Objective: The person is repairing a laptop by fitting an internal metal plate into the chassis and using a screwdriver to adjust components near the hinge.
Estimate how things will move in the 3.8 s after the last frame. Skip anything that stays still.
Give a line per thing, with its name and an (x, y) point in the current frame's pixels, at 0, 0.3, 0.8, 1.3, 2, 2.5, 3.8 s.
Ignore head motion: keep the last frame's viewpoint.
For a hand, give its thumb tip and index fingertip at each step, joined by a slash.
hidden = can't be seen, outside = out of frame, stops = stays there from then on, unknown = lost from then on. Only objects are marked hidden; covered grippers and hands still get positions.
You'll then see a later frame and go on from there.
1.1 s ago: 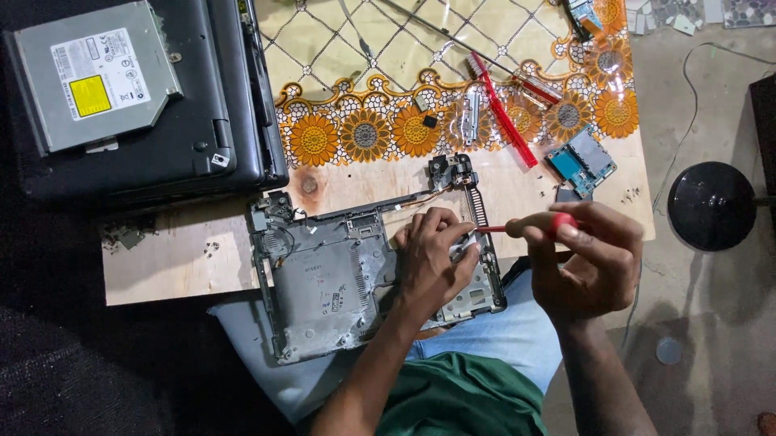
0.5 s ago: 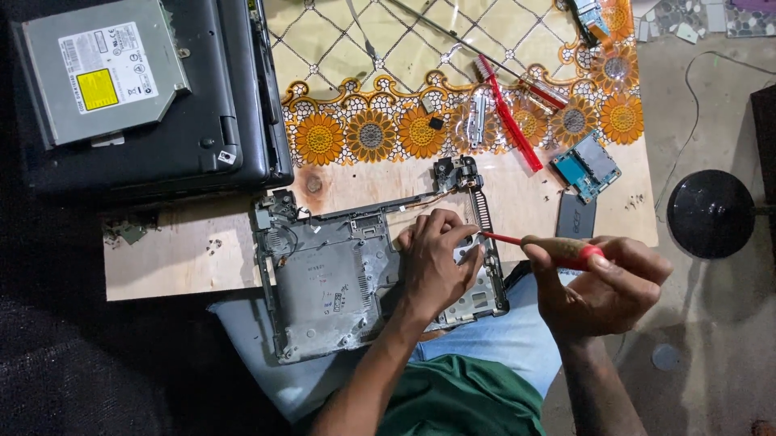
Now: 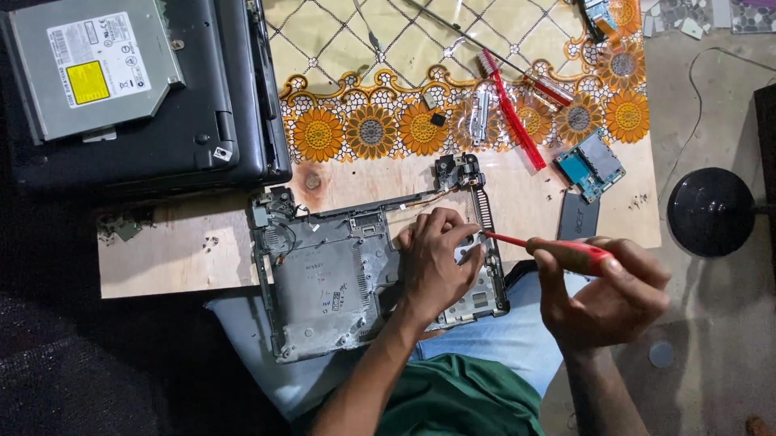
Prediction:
red screwdriver with tan grip: (552, 249) (547, 245) (540, 244) (547, 245) (552, 243) (537, 241) (531, 233)
right hand: (544, 256)/(612, 268) (536, 249)/(609, 262) (570, 271)/(590, 257) (557, 259)/(621, 258) (561, 255)/(619, 263) (573, 260)/(579, 244) (566, 250)/(562, 248)

